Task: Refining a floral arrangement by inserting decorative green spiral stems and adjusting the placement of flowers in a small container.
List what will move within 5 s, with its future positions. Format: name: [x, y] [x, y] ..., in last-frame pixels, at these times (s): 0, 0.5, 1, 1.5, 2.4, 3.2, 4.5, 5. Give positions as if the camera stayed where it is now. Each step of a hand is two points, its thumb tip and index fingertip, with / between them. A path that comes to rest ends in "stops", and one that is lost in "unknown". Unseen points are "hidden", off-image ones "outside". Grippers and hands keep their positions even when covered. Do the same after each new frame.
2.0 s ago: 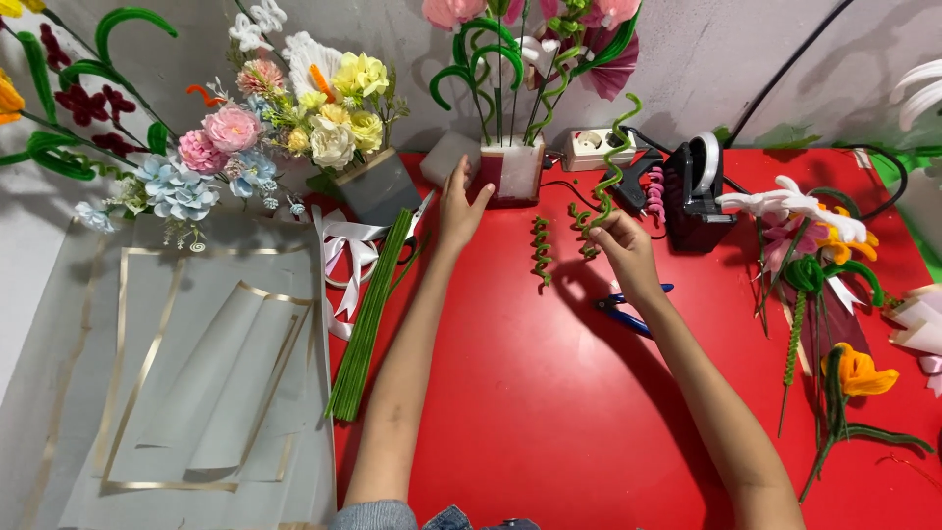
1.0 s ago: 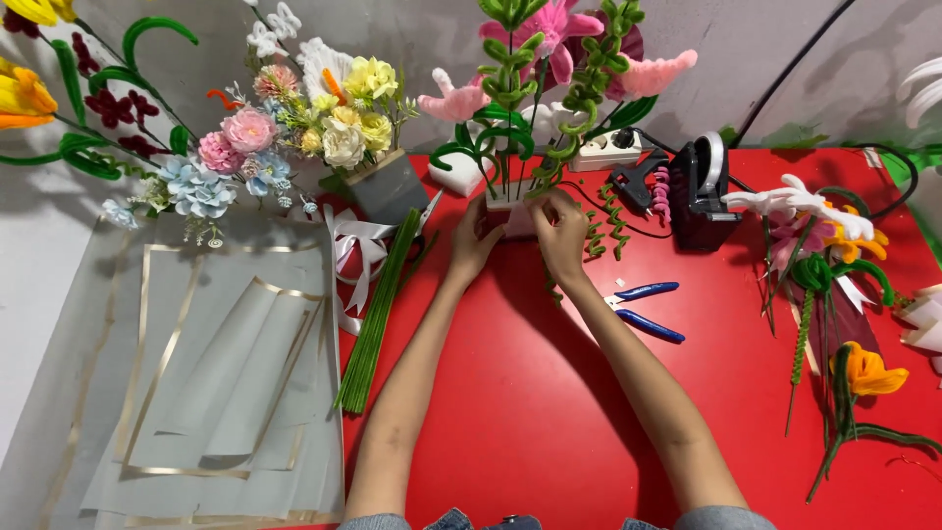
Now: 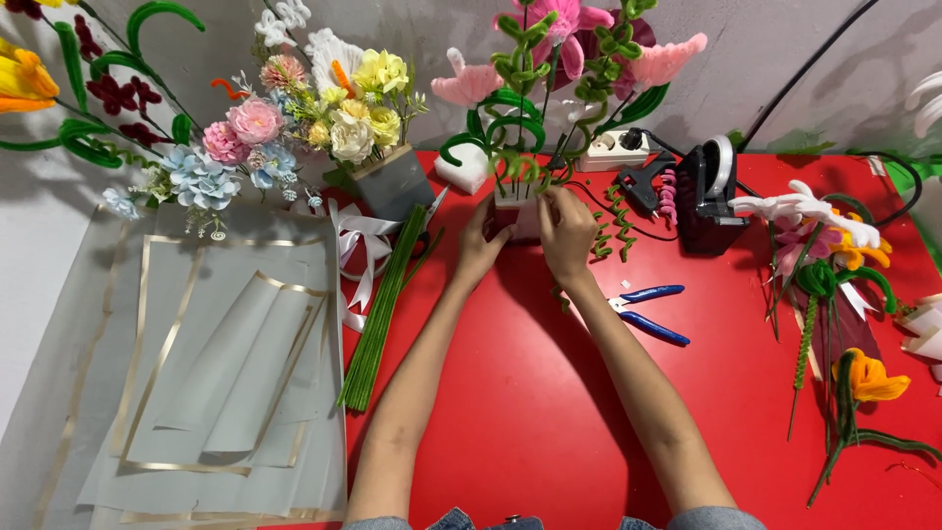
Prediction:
green spiral stem: [525, 166] [543, 149] [572, 135] stops

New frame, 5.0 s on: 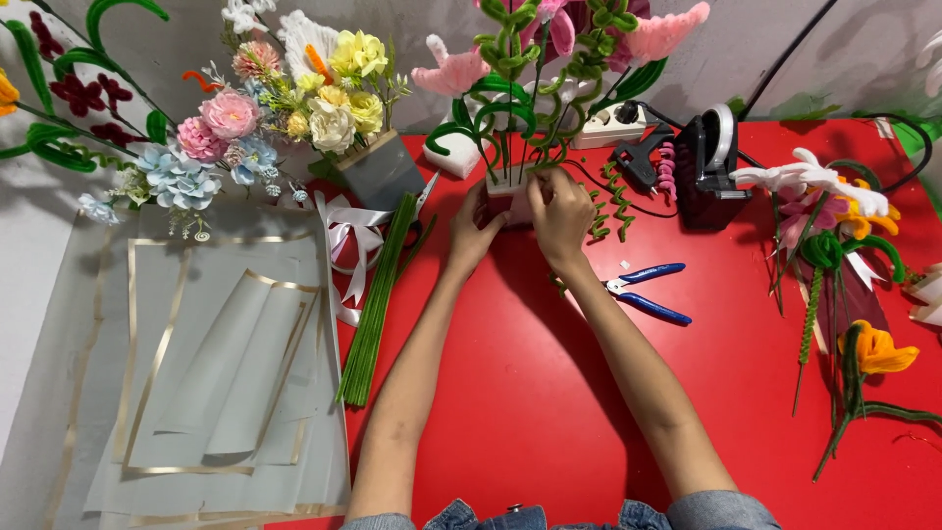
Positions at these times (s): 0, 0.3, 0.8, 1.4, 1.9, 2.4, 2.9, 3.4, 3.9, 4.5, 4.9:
green spiral stem: [562, 119] [561, 120] [560, 121] [560, 122] [562, 120] [548, 132] stops
right hand: [537, 174]/[537, 178] [538, 178]/[537, 182] [533, 178]/[536, 180] [535, 178]/[537, 184] [536, 178]/[536, 185] [558, 108]/[556, 89] [559, 66]/[564, 73] [546, 76]/[578, 79] [541, 78]/[576, 95] [547, 76]/[573, 93] [564, 72]/[571, 91]

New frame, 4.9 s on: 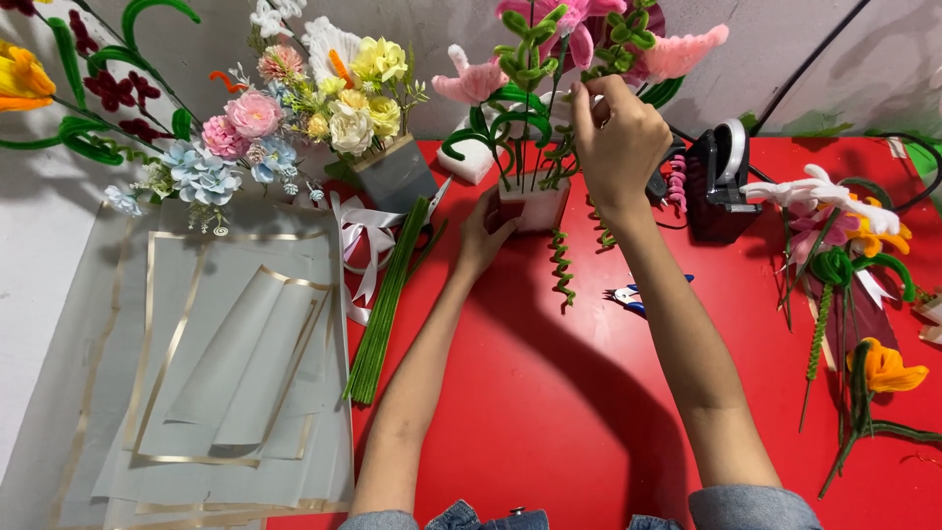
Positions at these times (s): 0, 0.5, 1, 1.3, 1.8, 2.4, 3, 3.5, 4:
small square pot with pink flower arrangement: [533, 205] [533, 204] [532, 204] [532, 203] [529, 200] [531, 201] [531, 200] [529, 193] [531, 156]
green spiral stem: [564, 143] [566, 142] [576, 122] stops
left hand: [519, 219]/[502, 185] [517, 218]/[500, 183] [527, 216]/[500, 180] [529, 215]/[501, 180] [527, 211]/[499, 176] [527, 211]/[498, 178] [526, 210]/[498, 176] [524, 202]/[496, 169] [523, 162]/[500, 132]
right hand: [580, 80]/[586, 100] [574, 71]/[596, 94] [641, 106]/[630, 120] [617, 192]/[608, 197] [588, 238]/[584, 241] [582, 299]/[591, 302] [635, 239]/[646, 237] [641, 235]/[647, 233] [635, 233]/[641, 230]

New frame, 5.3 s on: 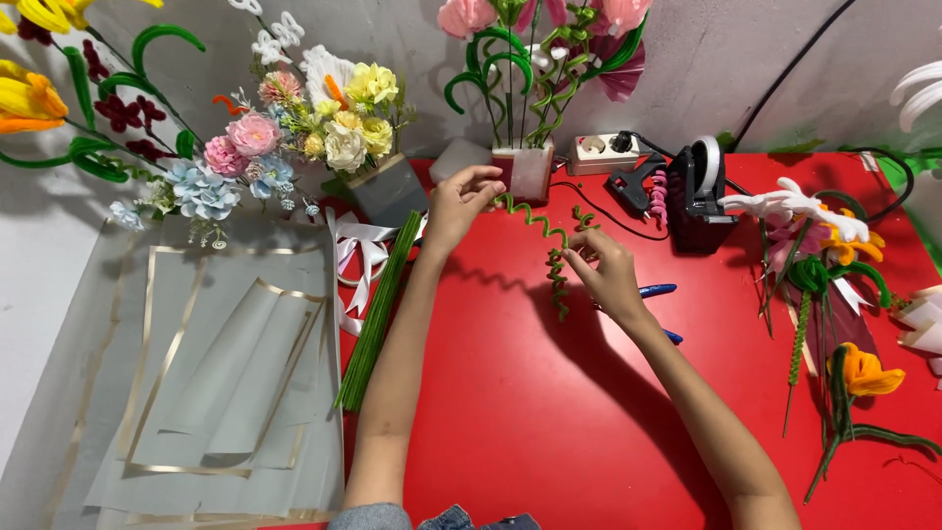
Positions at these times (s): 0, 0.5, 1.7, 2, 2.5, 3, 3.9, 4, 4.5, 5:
small square pot with pink flower arrangement: [523, 171] [523, 171] [523, 171] [523, 171] [523, 171] [523, 171] [523, 171] [521, 173] [518, 188] [518, 215]
green spiral stem: [534, 219] [527, 226] [501, 218] [495, 221] [495, 223] [515, 198] [626, 148] [635, 154] [613, 148] [570, 141]
left hand: [500, 185]/[502, 171] [450, 189]/[454, 174] [442, 189]/[448, 174] [427, 189]/[437, 175] [435, 192]/[442, 178] [453, 177]/[455, 159] [502, 193]/[477, 164] [507, 193]/[483, 158] [509, 204]/[486, 177] [513, 233]/[492, 200]
right hand: [562, 253]/[566, 247] [560, 257]/[562, 257] [561, 255]/[562, 257] [569, 251]/[570, 260] [565, 251]/[566, 262] [563, 248]/[567, 247] [609, 221]/[613, 214] [613, 220]/[619, 215] [592, 229]/[598, 221] [543, 223]/[544, 217]

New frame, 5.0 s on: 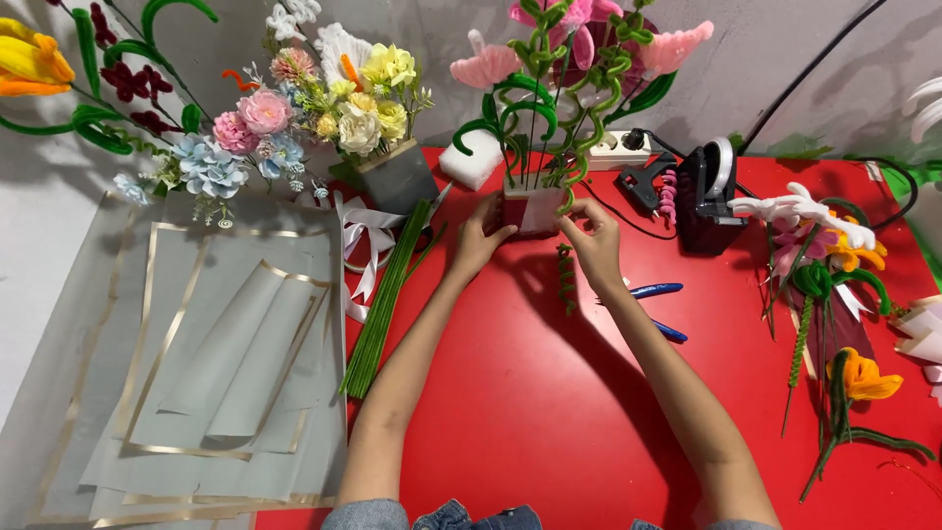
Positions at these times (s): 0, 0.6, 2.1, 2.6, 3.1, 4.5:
green spiral stem: [589, 135] [576, 135] [566, 134] [573, 133] [576, 135] [554, 146]
right hand: [555, 217]/[557, 211] [544, 196]/[541, 205] [549, 198]/[545, 201] [561, 201]/[554, 201] [562, 208]/[555, 207] [549, 213]/[543, 216]

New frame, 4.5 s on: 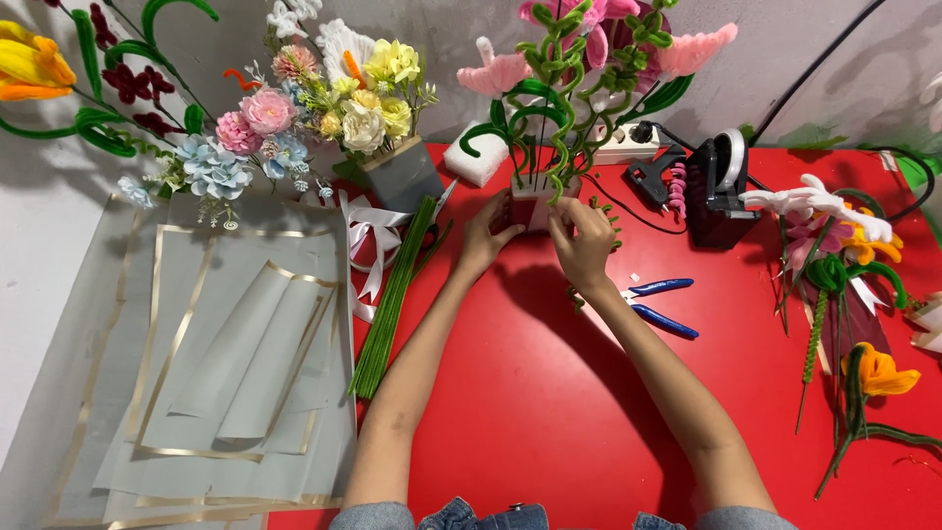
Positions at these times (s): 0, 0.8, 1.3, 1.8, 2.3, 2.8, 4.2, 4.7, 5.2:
green spiral stem: [562, 140] [575, 129] stops
right hand: [558, 208]/[552, 211] [550, 187]/[549, 194] [550, 183]/[550, 194] [548, 184]/[550, 196] stops

